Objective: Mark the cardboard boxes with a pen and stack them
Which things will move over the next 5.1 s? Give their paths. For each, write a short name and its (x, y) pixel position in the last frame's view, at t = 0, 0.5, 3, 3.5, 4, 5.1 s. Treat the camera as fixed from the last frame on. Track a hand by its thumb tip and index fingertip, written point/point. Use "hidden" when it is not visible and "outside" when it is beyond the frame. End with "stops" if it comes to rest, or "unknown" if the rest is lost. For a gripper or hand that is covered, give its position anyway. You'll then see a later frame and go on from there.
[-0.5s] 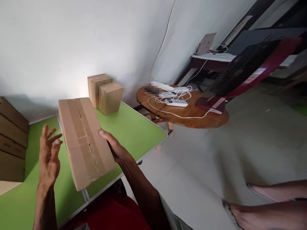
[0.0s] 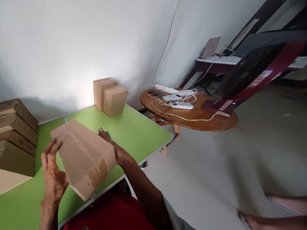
long cardboard box with white label: (84, 158) (43, 148) (70, 172) (73, 172) (72, 173) (64, 174)
black and clear pen: (97, 161) (97, 161) (90, 150) (94, 148) (80, 158) (99, 127)
left hand: (76, 159)/(60, 142) (55, 161)/(53, 157) (74, 171)/(39, 148) (77, 172)/(46, 146) (76, 173)/(44, 148) (64, 170)/(43, 151)
right hand: (98, 127)/(90, 137) (87, 151)/(87, 135) (94, 157)/(93, 157) (88, 149)/(83, 150) (72, 162)/(70, 163) (91, 132)/(92, 137)

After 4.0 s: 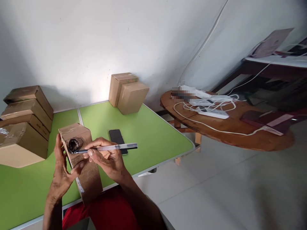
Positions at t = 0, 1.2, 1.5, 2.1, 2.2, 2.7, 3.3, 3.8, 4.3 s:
long cardboard box with white label: (82, 161) (73, 160) (76, 159) (78, 158) (77, 158) (80, 162) (72, 131) (79, 163) (79, 162)
black and clear pen: (106, 148) (111, 121) (108, 128) (103, 139) stops
smartphone: (118, 140) (118, 140) (118, 140) (117, 137) (117, 137) (127, 143) (83, 183) (112, 158) (124, 141)
left hand: (85, 161)/(58, 133) (75, 157)/(56, 136) (76, 159)/(55, 136) (81, 160)/(58, 135) (81, 160)/(58, 136) (83, 160)/(60, 136) (76, 167)/(61, 144) (82, 160)/(58, 137) (82, 159)/(59, 137)
right hand: (86, 151)/(83, 151) (103, 125)/(104, 130) unknown

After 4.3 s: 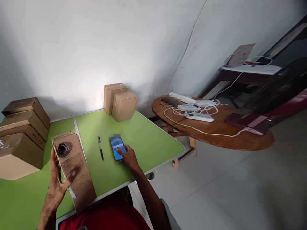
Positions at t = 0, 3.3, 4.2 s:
long cardboard box with white label: (74, 170) hidden (22, 176)
plain taped cardboard box: (125, 106) (139, 98) (103, 109)
left hand: (76, 167)/(55, 146) (122, 105)/(118, 112) (79, 134)/(82, 135)

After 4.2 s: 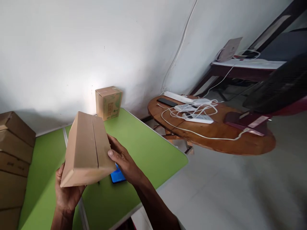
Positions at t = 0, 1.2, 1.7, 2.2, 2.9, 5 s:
plain taped cardboard box: (88, 150) (92, 202) (76, 186) (65, 191) (82, 229) hidden
black and clear pen: (99, 183) hidden hidden hidden hidden (94, 158)
left hand: (64, 164)/(70, 160) outside/(59, 189) (62, 226)/(58, 183) (42, 220)/(38, 185) (68, 225)/(54, 189) unknown

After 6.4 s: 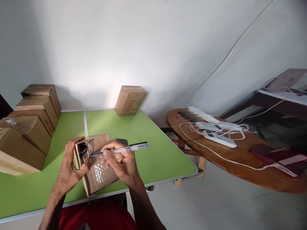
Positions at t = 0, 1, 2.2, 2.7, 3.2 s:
plain taped cardboard box: (97, 165) (87, 158) (93, 161) (86, 161) (79, 162)
black and clear pen: (119, 149) (106, 136) hidden hidden hidden
smartphone: (122, 144) (122, 144) (141, 156) (85, 174) (107, 167)
left hand: (88, 156)/(84, 140) (87, 152)/(78, 138) (87, 153)/(80, 139) unknown
right hand: (102, 149)/(102, 155) (107, 144)/(108, 147) (137, 160)/(132, 156) (81, 208)/(76, 165) (110, 189)/(100, 157)

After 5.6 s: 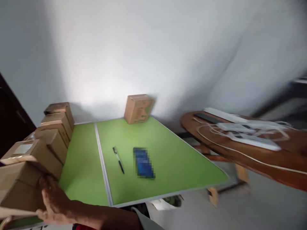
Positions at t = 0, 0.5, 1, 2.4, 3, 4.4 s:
plain taped cardboard box: (20, 189) hidden hidden hidden (52, 179) (52, 179)
cardboard box with green print: (139, 109) (139, 109) (143, 100) hidden (113, 150) (89, 144)
right hand: (35, 221)/(36, 181) (104, 148)/(104, 141) (130, 98)/(136, 92) (165, 116)/(151, 120) (126, 147)/(116, 141) (103, 166)/(111, 156)

